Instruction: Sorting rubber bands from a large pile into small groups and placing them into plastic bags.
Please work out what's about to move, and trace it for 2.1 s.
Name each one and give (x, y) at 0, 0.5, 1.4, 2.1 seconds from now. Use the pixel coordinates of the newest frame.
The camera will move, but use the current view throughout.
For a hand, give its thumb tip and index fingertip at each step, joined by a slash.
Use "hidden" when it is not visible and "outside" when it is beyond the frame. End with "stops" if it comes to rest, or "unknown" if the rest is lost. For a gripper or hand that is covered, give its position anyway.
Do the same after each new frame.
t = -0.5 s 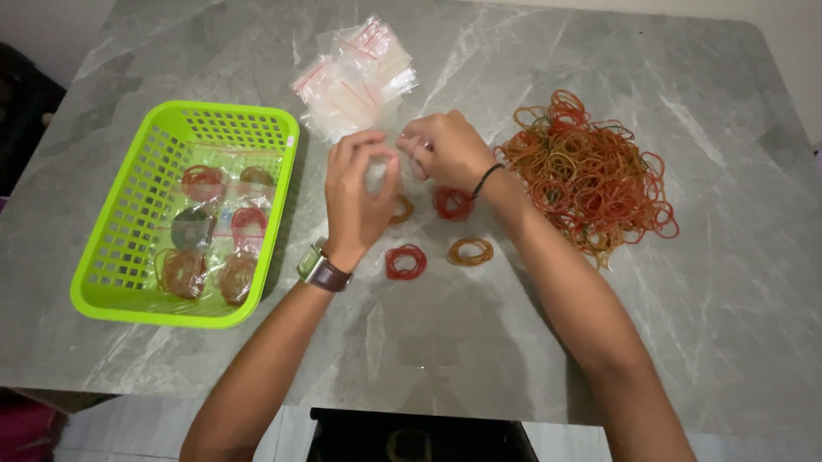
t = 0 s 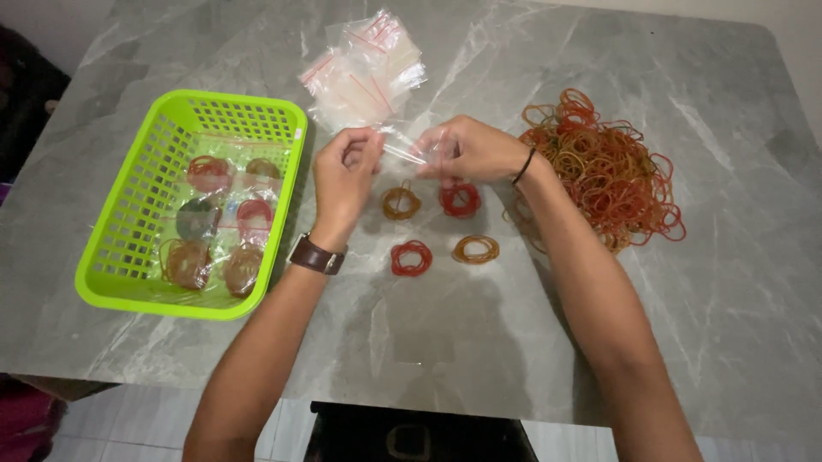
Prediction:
clear plastic zip bag: (411, 150) (432, 160) (442, 161) (439, 164)
left hand: (376, 136)/(379, 135) (447, 195)/(438, 140) (425, 174)/(415, 135) (431, 183)/(421, 140)
right hand: (420, 176)/(413, 165) (419, 182)/(411, 178) (473, 169)/(485, 166) (466, 182)/(473, 180)

